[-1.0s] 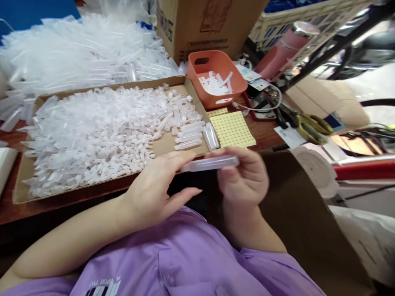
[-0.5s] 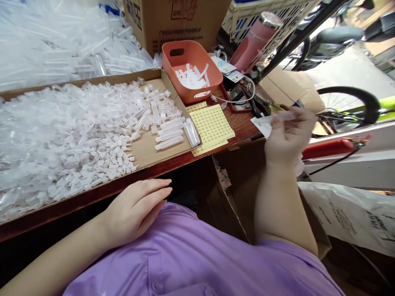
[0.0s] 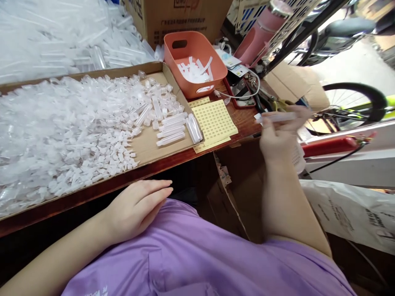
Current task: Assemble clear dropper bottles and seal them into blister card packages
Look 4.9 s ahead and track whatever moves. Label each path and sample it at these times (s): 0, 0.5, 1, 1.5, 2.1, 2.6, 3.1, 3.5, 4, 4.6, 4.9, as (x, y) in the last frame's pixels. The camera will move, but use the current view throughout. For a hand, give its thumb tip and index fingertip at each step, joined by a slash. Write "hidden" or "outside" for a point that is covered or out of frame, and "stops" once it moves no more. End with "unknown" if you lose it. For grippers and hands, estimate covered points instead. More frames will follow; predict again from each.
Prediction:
clear plastic bottle: (276, 118) (252, 135) (180, 170) (156, 183) (150, 179) (149, 179) (152, 185) (154, 187) (156, 187) (181, 166) (252, 95)
left hand: (161, 200)/(172, 190) (159, 202)/(171, 189) (159, 193)/(161, 179) (149, 195)/(159, 183) (151, 196)/(151, 189) (151, 198)/(152, 191) (155, 205)/(156, 199) (154, 203)/(160, 203) (152, 199)/(162, 192) (156, 192)/(155, 162) (143, 193)/(153, 182)
right hand: (252, 124)/(270, 112) (235, 138)/(266, 117) (170, 185)/(180, 150) (150, 195)/(144, 155) (160, 187)/(165, 158) (162, 187)/(182, 140) (157, 176)/(152, 166) (157, 183)/(149, 175) (159, 191)/(149, 180) (191, 164)/(194, 155) (254, 100)/(263, 100)

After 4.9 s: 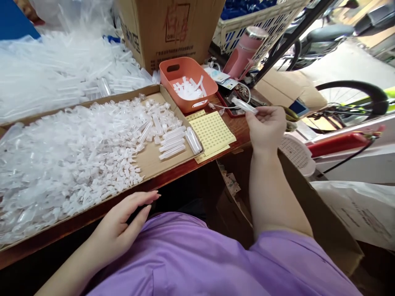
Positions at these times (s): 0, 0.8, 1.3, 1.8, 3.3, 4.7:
clear plastic bottle: (244, 106) (223, 105) stops
clear dropper bottle: (191, 141) (191, 141) (193, 145) (189, 138) (127, 229) (147, 219)
clear dropper bottle: hidden hidden hidden hidden (114, 225) (137, 228)
left hand: (150, 208)/(159, 196) (103, 181)/(118, 167) (69, 85)/(76, 85) unknown
right hand: (247, 111)/(255, 110) (200, 118)/(197, 118) (188, 139)/(192, 134) (191, 139)/(190, 134) (140, 173)/(139, 175) (140, 211)/(142, 216)

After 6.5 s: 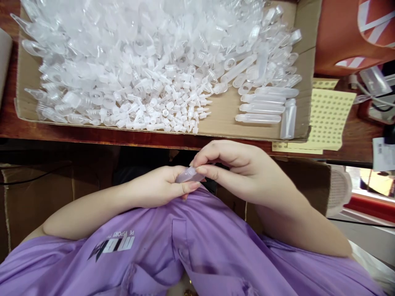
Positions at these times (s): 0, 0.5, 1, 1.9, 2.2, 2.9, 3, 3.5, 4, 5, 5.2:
clear dropper bottle: (197, 176) (197, 174) (192, 167) (202, 179) (205, 182) (209, 180) (209, 177) (217, 176) (196, 171) (206, 191) (206, 197)
clear dropper bottle: (185, 176) (181, 170) (177, 165) (183, 178) (185, 180) (192, 184) (191, 185) (199, 173) (178, 164) (194, 179) (194, 184)
white dropper tip: (192, 170) (187, 158) (181, 154) (192, 177) (196, 180) (202, 193) (200, 196) (200, 169) (177, 150) (206, 166) hidden
clear pointed cap: hidden hidden (221, 95) (216, 174) (225, 177) (226, 180) (225, 178) (232, 166) (208, 153) (227, 185) (227, 192)
clear pointed cap: hidden hidden hidden hidden hidden hidden hidden hidden hidden (229, 159) (212, 173)
left hand: (202, 185)/(186, 195) (206, 181)/(206, 186) (202, 173)/(205, 176) (207, 195)/(213, 190) (210, 198)/(215, 191) (209, 190)/(213, 188) (209, 187)/(209, 182) (234, 186)/(216, 185) (213, 176)/(204, 180) (222, 198)/(209, 206) (223, 206)/(209, 211)
right hand: (198, 166)/(196, 170) (240, 96)/(232, 96) (216, 100)/(217, 96) (220, 181)/(220, 177) (222, 190)/(215, 180) (223, 185)/(215, 181) (219, 181)/(218, 183) (307, 135)/(276, 135) (251, 76)/(255, 74) (232, 158)/(212, 163) (224, 171)/(207, 174)

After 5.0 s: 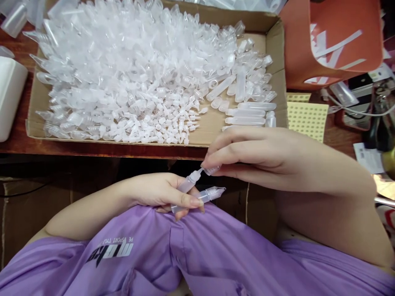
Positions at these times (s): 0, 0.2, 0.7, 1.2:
clear pointed cap: (215, 192) (215, 199) (216, 201) (217, 197)
clear pointed cap: (212, 169) (199, 182) (200, 184) (202, 178)
left hand: (209, 205)/(200, 214) (211, 213)/(200, 219) (214, 212)/(198, 220) (216, 210)/(201, 218)
right hand: (214, 167)/(198, 172) (208, 179)/(195, 182) (199, 189)/(195, 182) (199, 186)/(192, 182)

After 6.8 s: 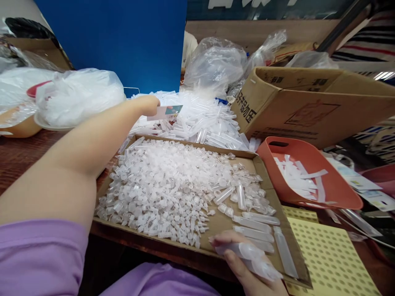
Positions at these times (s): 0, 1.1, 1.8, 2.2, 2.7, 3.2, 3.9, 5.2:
clear dropper bottle: (250, 261) outside (213, 128) outside outside hidden hidden (207, 287)
clear dropper bottle: (231, 250) outside (200, 123) outside outside hidden hidden (197, 288)
clear pointed cap: (270, 272) outside outside outside (181, 290) hidden hidden hidden
clear pointed cap: (252, 252) (225, 293) (179, 292) (161, 292) (168, 286) hidden hidden hidden
printed card in clear sleeve: (165, 113) (179, 280) (156, 242) (153, 216) (162, 220) (177, 229) (142, 197) (183, 220)
left hand: (153, 115)/(156, 113) outside/(182, 273) outside/(161, 246) (148, 238)/(155, 210) (151, 223)/(169, 219) (189, 261)/(191, 246) (162, 222)/(160, 196) (198, 260)/(202, 227)
right hand: (223, 248)/(215, 243) outside (205, 107)/(186, 104) outside outside outside/(169, 289) (138, 252)/(182, 196) outside/(202, 242)

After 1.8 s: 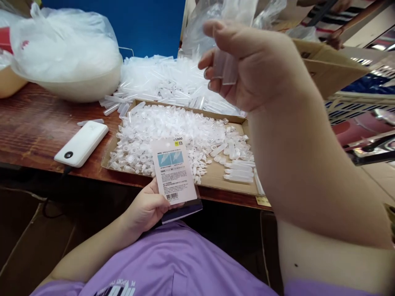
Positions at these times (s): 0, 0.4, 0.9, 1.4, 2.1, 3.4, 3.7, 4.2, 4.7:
clear dropper bottle: (231, 66) (192, 215) (197, 212) hidden hidden (214, 194) hidden hidden hidden
clear dropper bottle: (219, 62) (183, 214) (187, 212) hidden hidden (208, 196) hidden hidden hidden
clear pointed cap: (207, 203) (190, 208) (193, 204) hidden hidden hidden hidden hidden hidden
clear pointed cap: (195, 198) (179, 205) (182, 203) hidden hidden hidden hidden hidden hidden
printed card in clear sleeve: (174, 173) (165, 162) (173, 164) (193, 158) (157, 144) (193, 159) (199, 163) (195, 166) (205, 174)
left hand: (177, 206)/(178, 176) (164, 175)/(166, 160) (165, 166)/(180, 163) (203, 178)/(204, 168) (177, 159)/(172, 144) (207, 181)/(207, 164) (213, 190)/(217, 182) (203, 182)/(199, 165) (218, 191)/(222, 183)
right hand: (235, 31)/(205, 45) (176, 225)/(176, 228) (185, 225)/(182, 227) (206, 211)/(185, 202) (163, 176)/(188, 148) (208, 205)/(210, 168) (211, 191)/(214, 180) (211, 204)/(213, 182) (220, 203)/(230, 184)

